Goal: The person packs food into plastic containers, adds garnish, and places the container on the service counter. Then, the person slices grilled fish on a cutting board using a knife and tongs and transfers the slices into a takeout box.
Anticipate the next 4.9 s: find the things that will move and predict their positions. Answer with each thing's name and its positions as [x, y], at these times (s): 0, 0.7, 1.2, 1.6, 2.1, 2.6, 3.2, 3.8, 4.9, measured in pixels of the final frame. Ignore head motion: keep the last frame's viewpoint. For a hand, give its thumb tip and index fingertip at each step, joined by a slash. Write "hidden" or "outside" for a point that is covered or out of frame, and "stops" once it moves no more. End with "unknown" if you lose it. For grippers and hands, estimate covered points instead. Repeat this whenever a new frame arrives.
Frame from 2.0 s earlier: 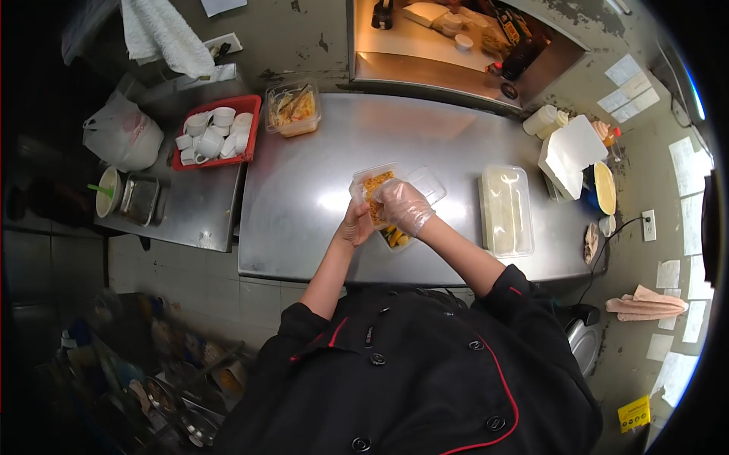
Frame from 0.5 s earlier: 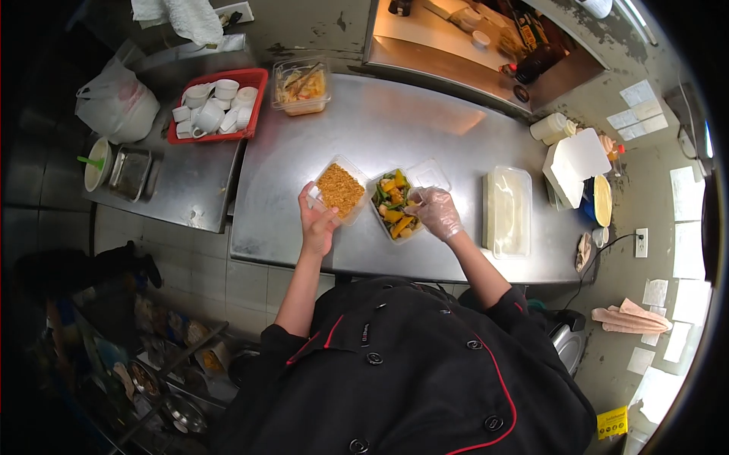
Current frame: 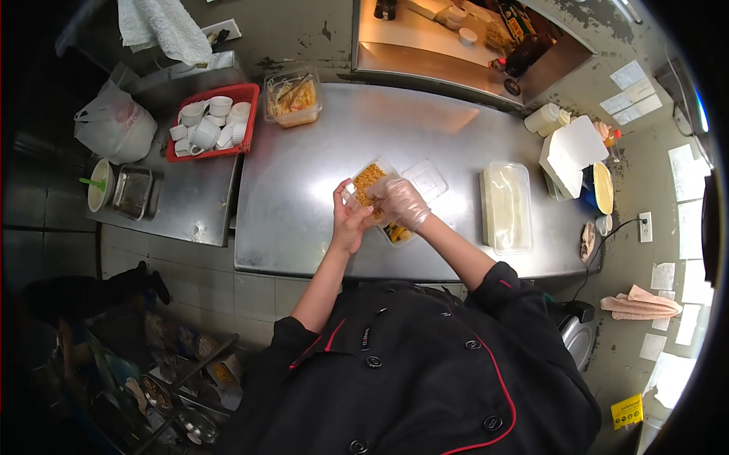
small clear tub of fried garnish: [369, 185] [325, 202] [334, 204] [336, 209] [336, 209] [336, 209] [336, 209] [343, 203] [353, 105]
clear container of mixed vegetables: [396, 231] [396, 231] [396, 231] [396, 231] [409, 199] [425, 68] [415, 24] [411, 31] [411, 31]
clear square plastic lid: [425, 182] [425, 182] [425, 182] [425, 182] [425, 182] [425, 182] [425, 182] [419, 183] [355, 98]
left hand: [371, 208]/[351, 180] [321, 219]/[300, 199] [324, 218]/[308, 206] [349, 238]/[338, 228] [380, 229]/[375, 229] [400, 90]/[395, 90] [401, 29]/[399, 29] [361, 184]/[345, 144] [352, 110]/[348, 66]
right hand: [377, 207]/[373, 196] [406, 211]/[408, 206] [405, 193]/[404, 191] [436, 205]/[441, 202] [418, 220]/[421, 230] [439, 89]/[435, 96] [431, 27]/[426, 33] [433, 191]/[421, 181] [362, 130]/[364, 106]

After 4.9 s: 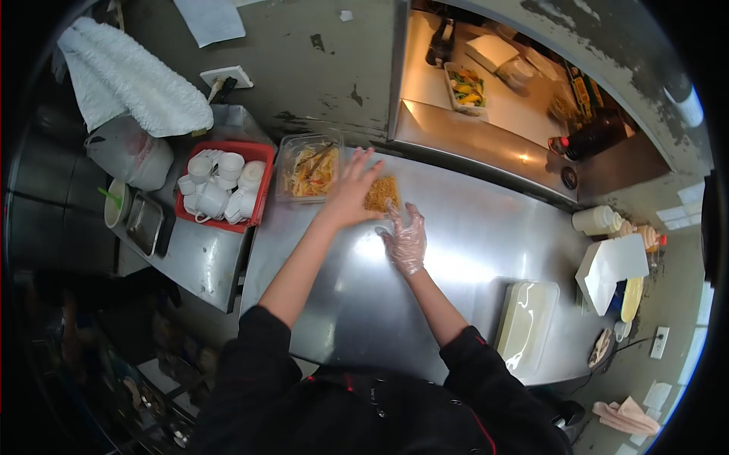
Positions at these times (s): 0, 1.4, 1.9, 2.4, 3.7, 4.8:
small clear tub of fried garnish: [382, 195] [367, 169] stops
left hand: [376, 211]/[378, 156] [249, 203]/[238, 207] [262, 319]/[251, 315] [286, 340]/[279, 334] [498, 363]/[499, 360] [207, 419]/[215, 427]
right hand: [386, 231]/[392, 207] [395, 291]/[413, 273] [339, 188]/[353, 186] [307, 258]/[311, 255] [610, 340]/[617, 333] [207, 379]/[199, 379]

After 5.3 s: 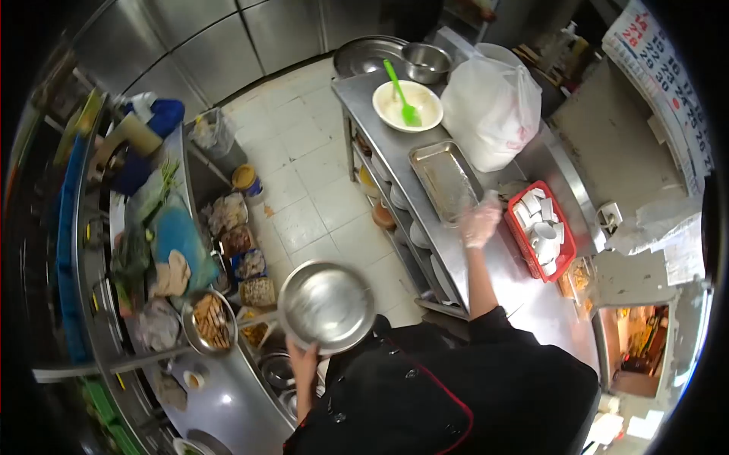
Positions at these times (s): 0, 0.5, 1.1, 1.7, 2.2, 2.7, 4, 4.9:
empty round steel bowl: [326, 307] [424, 162] [474, 28] [555, 61] hidden hidden hidden hidden
rectangular steel tray: [445, 182] [456, 176] [479, 41] [557, 69] hidden hidden hidden hidden
yellow-stained white cutting board: [133, 139] [133, 139] [133, 139] [133, 139] [133, 139] [133, 139] [134, 123] [134, 175]
left hand: [316, 344]/[296, 327] [410, 190]/[402, 172] [262, 142]/[261, 143] [267, 227]/[252, 222] [270, 221]/[258, 220] [259, 241]/[260, 246] [158, 184]/[157, 184] [197, 278]/[189, 280]
right hand: [454, 213]/[469, 207] [465, 220]/[463, 224] [526, 89]/[518, 89] [569, 81]/[574, 91] [551, 77]/[556, 82] [528, 8]/[527, 6] [138, 105]/[141, 102] [119, 90]/[122, 90]

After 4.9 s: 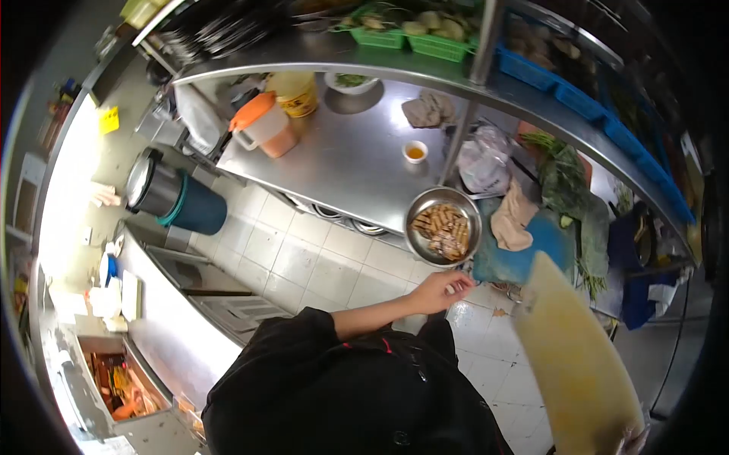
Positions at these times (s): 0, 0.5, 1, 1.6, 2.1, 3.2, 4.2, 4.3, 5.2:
yellow-stained white cutting board: [575, 358] [388, 191] [370, 237] [355, 226] [308, 179] [302, 167] stops
plastic pitcher with orange lid: [264, 125] [264, 125] [279, 116] [399, 117] [405, 123] stops
rectangular steel tray: hidden hidden [250, 107] [250, 107] [250, 107] [215, 118] [354, 230] [427, 342] hidden
yellow margarine tub: [295, 93] [295, 93] [295, 93] [295, 93] [295, 93] [293, 110] hidden hidden [263, 107]
left hand: [463, 295]/[470, 283] [248, 184]/[249, 185] [258, 127]/[256, 123] [375, 124]/[373, 118] [262, 182]/[251, 173] [211, 149]/[215, 151] [278, 154]/[296, 168] [306, 188]/[323, 205] [421, 325]/[419, 325]
right hand: [634, 422]/[640, 411] [509, 223]/[511, 209] [423, 263]/[442, 279] [421, 240]/[428, 247] [361, 154]/[369, 158] [310, 88]/[321, 81] [361, 290]/[386, 279] [393, 402]/[413, 395] outside

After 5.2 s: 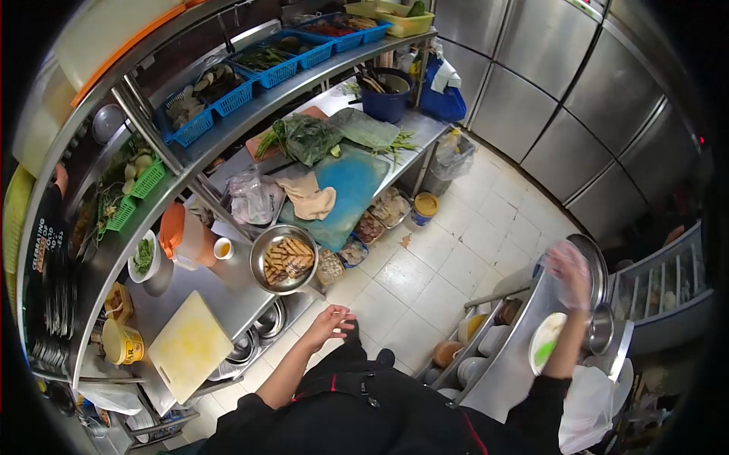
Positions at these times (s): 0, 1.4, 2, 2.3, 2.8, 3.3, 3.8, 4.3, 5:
long kitchen knife: hidden hidden hidden [385, 79] [398, 104] [415, 105] [352, 185] [313, 242] [177, 343]
left hand: [345, 311]/[348, 313] [358, 147]/[361, 149] [378, 74]/[369, 76] [390, 83]/[382, 78] [409, 150]/[402, 136] [365, 221]/[356, 238] [285, 300]/[282, 300] [258, 319]/[261, 322] [229, 400]/[231, 398]
right hand: [565, 257]/[562, 244] [378, 66]/[382, 67] [379, 79]/[379, 79] [403, 72]/[400, 68] [410, 117]/[408, 124] [439, 119]/[439, 117] [388, 213]/[384, 209] [345, 262]/[346, 258] [213, 346]/[216, 342]

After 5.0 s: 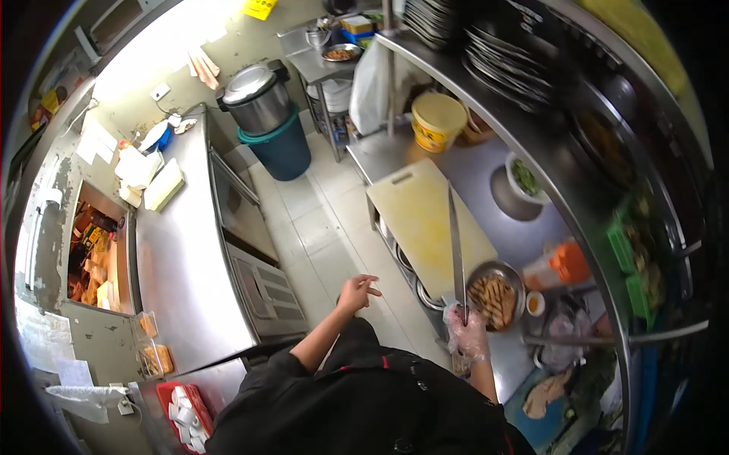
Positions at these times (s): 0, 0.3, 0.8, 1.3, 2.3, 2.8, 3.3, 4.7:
long kitchen knife: [457, 256] [366, 194] [327, 109] [346, 81] [353, 65] [346, 78] [298, 136] [477, 365]
metal tongs: hidden hidden hidden [314, 13] [327, 20] [306, 17] [324, 75] [477, 284]
left hand: [373, 284]/[376, 285] [290, 218]/[290, 219] [288, 126]/[288, 131] [290, 51]/[291, 55] [329, 28]/[329, 25] [297, 18]/[296, 19] [308, 85]/[310, 86] [457, 269]/[447, 274]
right hand: [449, 314]/[452, 316] [364, 233]/[366, 236] [325, 133]/[327, 137] [334, 92]/[337, 98] [330, 74]/[331, 78] [313, 91]/[314, 94] [260, 145]/[264, 147] [434, 381]/[435, 380]

